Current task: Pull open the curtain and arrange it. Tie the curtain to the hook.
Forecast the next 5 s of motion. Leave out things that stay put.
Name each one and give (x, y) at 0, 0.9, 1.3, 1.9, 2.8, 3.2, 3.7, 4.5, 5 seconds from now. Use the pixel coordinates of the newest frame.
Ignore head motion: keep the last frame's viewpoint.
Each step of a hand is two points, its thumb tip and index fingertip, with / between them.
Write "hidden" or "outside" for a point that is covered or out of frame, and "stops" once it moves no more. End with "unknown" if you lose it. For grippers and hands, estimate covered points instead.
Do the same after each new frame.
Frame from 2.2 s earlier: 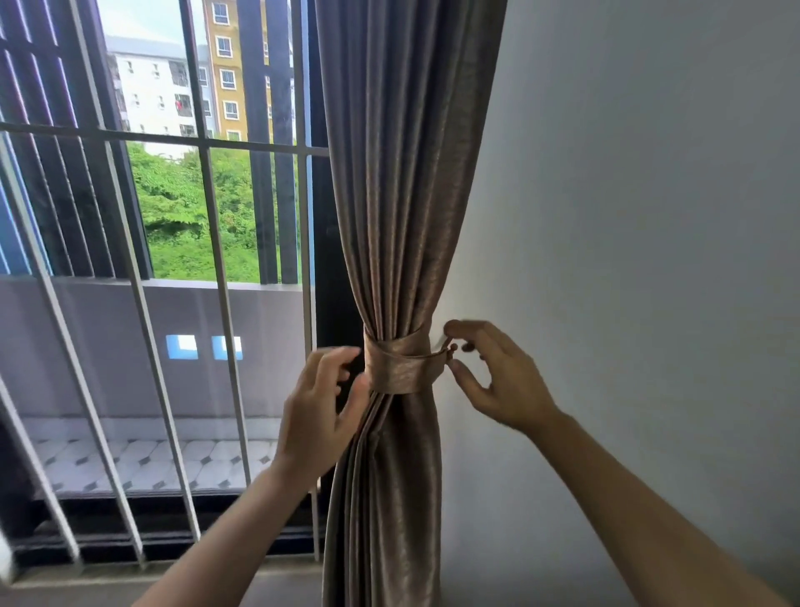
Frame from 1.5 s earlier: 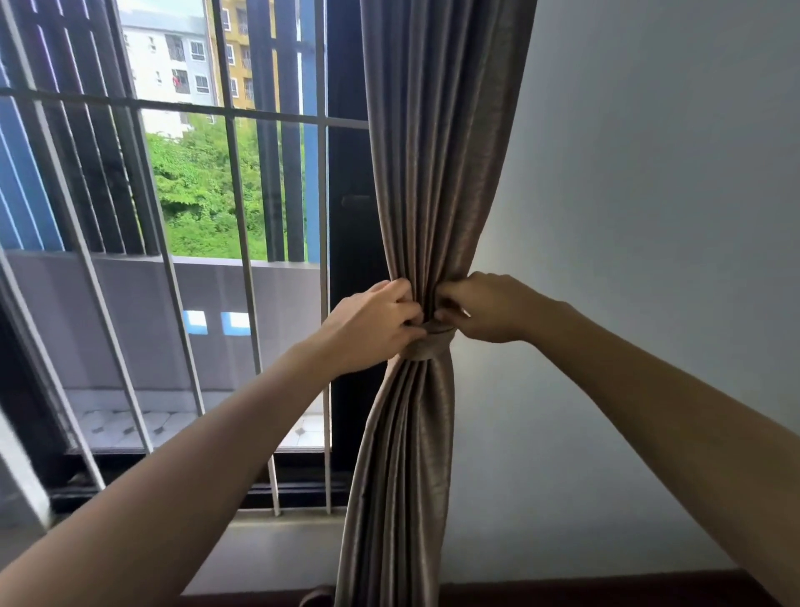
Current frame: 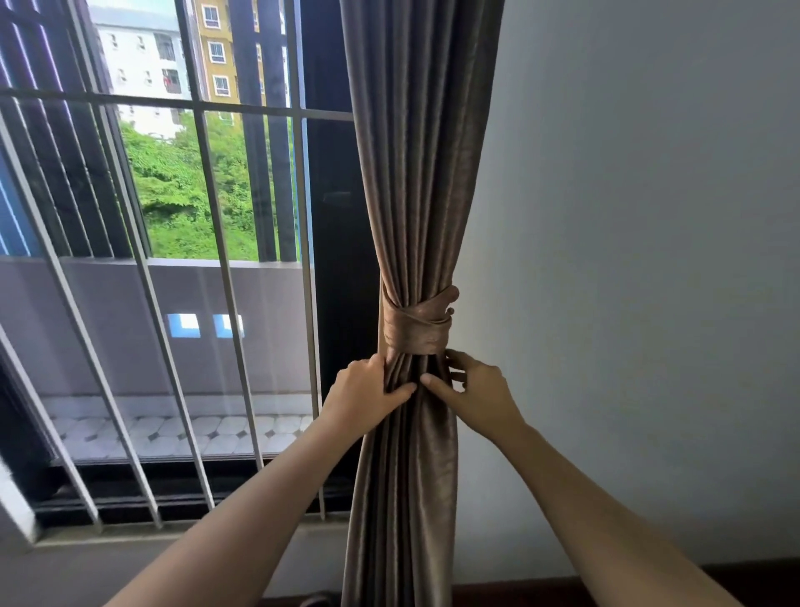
brown pleated curtain: (418, 275) (410, 277) (422, 282) (419, 275) (418, 285) (420, 279) (414, 274) (413, 240) hidden
left hand: (413, 379)/(387, 377) (382, 385)/(367, 401) (399, 383)/(389, 393) (411, 390)/(384, 395) (375, 409)/(377, 397) (390, 390)/(373, 404) (370, 390)/(376, 395) (133, 286)/(123, 275) outside
right hand: (421, 374)/(437, 355) (390, 380)/(405, 387) (420, 402)/(436, 408) (437, 378)/(442, 388) (464, 423)/(460, 402) (446, 382)/(444, 360) (434, 389)/(427, 378) (187, 308)/(194, 277) outside

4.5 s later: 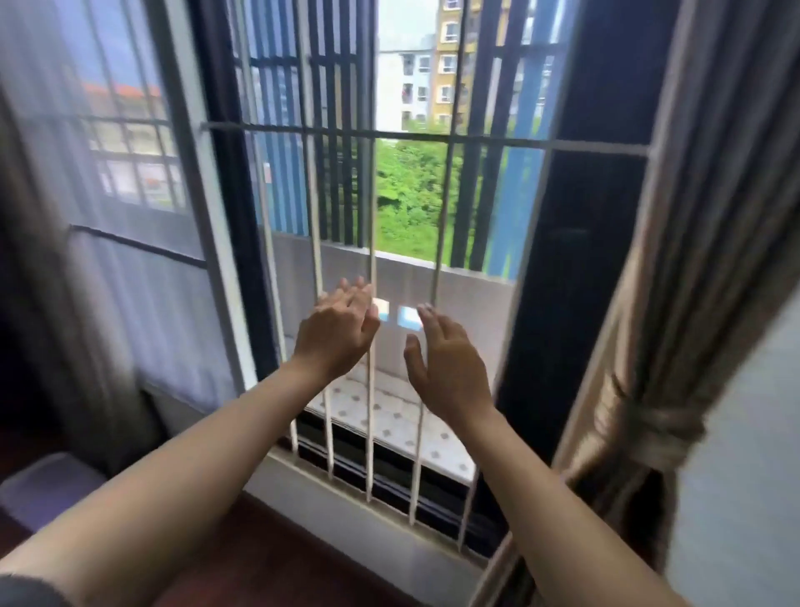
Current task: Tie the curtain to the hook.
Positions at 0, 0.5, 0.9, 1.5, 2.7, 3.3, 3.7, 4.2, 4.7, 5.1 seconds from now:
brown pleated curtain: (44, 300) (44, 300) (44, 300) (44, 300) outside (8, 143) (1, 142) (1, 145) outside outside
left hand: (376, 307)/(368, 289) (181, 228)/(172, 226) outside outside outside outside outside outside outside outside
right hand: (412, 337)/(421, 307) (231, 247)/(243, 232) (27, 232)/(56, 225) outside outside outside/(7, 206) outside outside outside outside

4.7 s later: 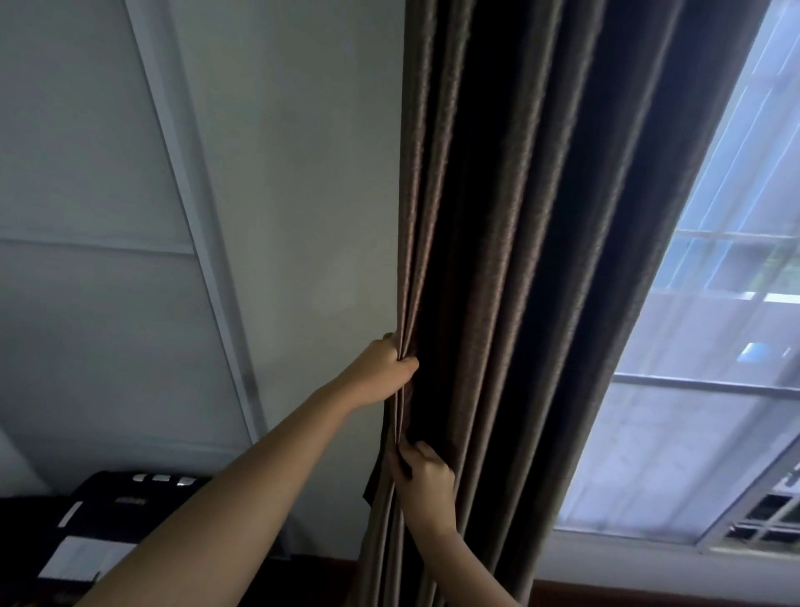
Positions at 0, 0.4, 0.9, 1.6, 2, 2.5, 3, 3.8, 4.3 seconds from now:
brown pleated curtain: (512, 300) (510, 302) (507, 282) (520, 277) (526, 274) (516, 274) (523, 281) (501, 290) (506, 292)
left hand: (413, 357)/(412, 365) (403, 360)/(411, 354) (395, 345)/(403, 322) (421, 352)/(429, 335) (438, 355)/(431, 353) (418, 346)/(421, 339) (443, 358)/(456, 358) (445, 342)/(443, 326) (467, 351)/(474, 362)
right hand: (390, 457)/(392, 454) (384, 460)/(386, 454) (462, 348)/(474, 315) (416, 431)/(410, 385) (412, 427)/(409, 383) (469, 354)/(473, 319) (437, 424)/(430, 388) (530, 314)/(578, 281) (464, 415)/(457, 378)

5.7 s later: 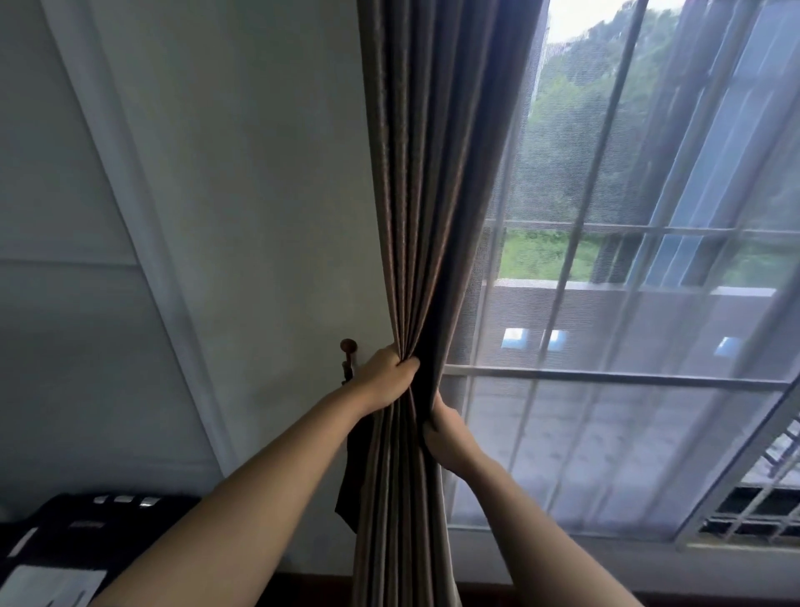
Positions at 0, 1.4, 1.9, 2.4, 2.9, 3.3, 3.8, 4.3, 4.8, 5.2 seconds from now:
brown pleated curtain: (425, 300) (419, 276) (415, 297) (422, 311) (425, 302) (430, 305) (433, 309) (448, 317) (446, 318) (318, 306)
brown fabric tieback strap: (352, 469) (352, 469) (352, 469) (352, 469) (352, 469) (352, 469) (352, 469) (352, 469) (352, 469) (363, 409)
left hand: (416, 356)/(424, 356) (393, 410)/(406, 404) (388, 374)/(388, 372) (405, 385)/(411, 375) (411, 353)/(412, 342) (414, 350)/(402, 363) (450, 370)/(445, 370) (477, 363)/(456, 354) (478, 362)/(465, 348) (350, 349)/(346, 331)
right hand: (428, 420)/(412, 359) (443, 336)/(418, 335) (447, 323)/(435, 327) (462, 327)/(437, 335) (456, 337)/(433, 334) (450, 378)/(438, 356) (444, 392)/(413, 379) (446, 402)/(419, 389) (428, 399)/(409, 385) (384, 389)/(364, 392)

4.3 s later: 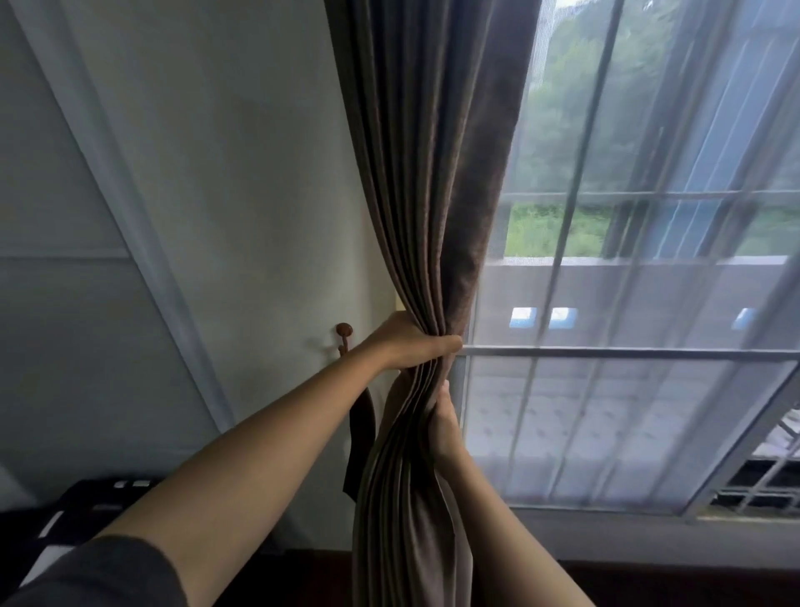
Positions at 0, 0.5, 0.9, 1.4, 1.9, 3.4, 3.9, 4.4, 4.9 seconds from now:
brown pleated curtain: (438, 294) (436, 296) (301, 288) (258, 295) (304, 298) (386, 272) (412, 271) (418, 276) (411, 280)
brown fabric tieback strap: (360, 438) (360, 438) (359, 388) (354, 420) (400, 423) (486, 405) (438, 433) (403, 378) (408, 363)
left hand: (465, 340)/(446, 331) (467, 339)/(454, 325) (335, 330)/(331, 312) (289, 327)/(290, 305) (329, 327)/(331, 309) (406, 300)/(389, 278) (436, 298)/(421, 281) (436, 294)/(411, 302) (431, 297)/(416, 297)
right hand: (439, 380)/(412, 368) (421, 378)/(402, 365) (377, 369)/(359, 373) (349, 383)/(369, 365) (389, 386)/(392, 405) (448, 346)/(446, 351) (415, 379)/(407, 369) (378, 387)/(395, 359) (391, 368)/(417, 353)

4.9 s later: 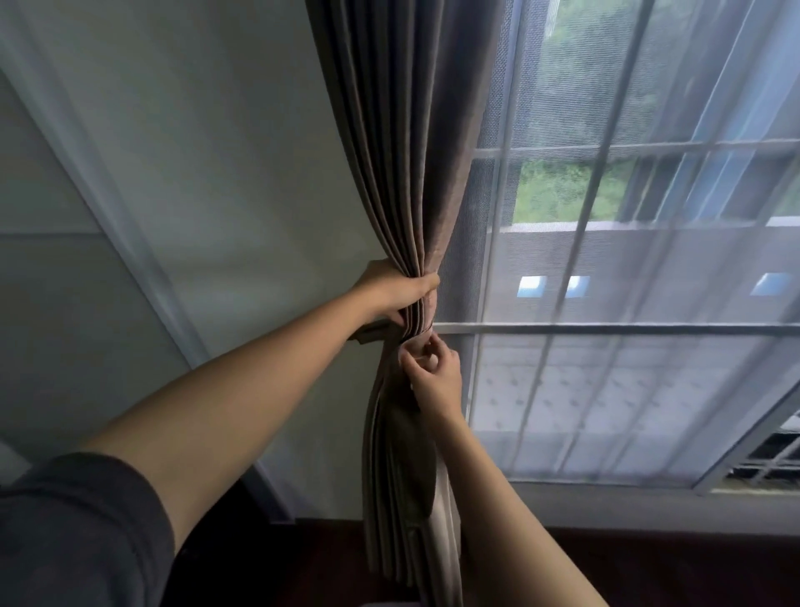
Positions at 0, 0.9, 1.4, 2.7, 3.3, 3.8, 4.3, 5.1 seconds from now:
brown pleated curtain: (416, 257) (416, 277) (407, 289) (413, 283) (408, 277) (405, 280) (406, 284) (413, 265)
brown fabric tieback strap: (414, 350) (385, 345) (412, 373) (414, 380) (416, 372) (421, 382) (423, 372) (410, 369)
left hand: (439, 277)/(423, 275) (383, 364)/(390, 359) (385, 358)/(391, 362) (390, 361)/(396, 365) (388, 350)/(404, 350) (384, 357)/(388, 372) (443, 384)/(423, 391) (409, 374)/(394, 364)
right hand: (395, 354)/(424, 337) (398, 358)/(426, 345) (427, 363)/(414, 356) (425, 362)/(418, 367) (435, 356)/(416, 350) (436, 355)/(412, 356) (438, 350)/(426, 358) (394, 318)/(426, 289)

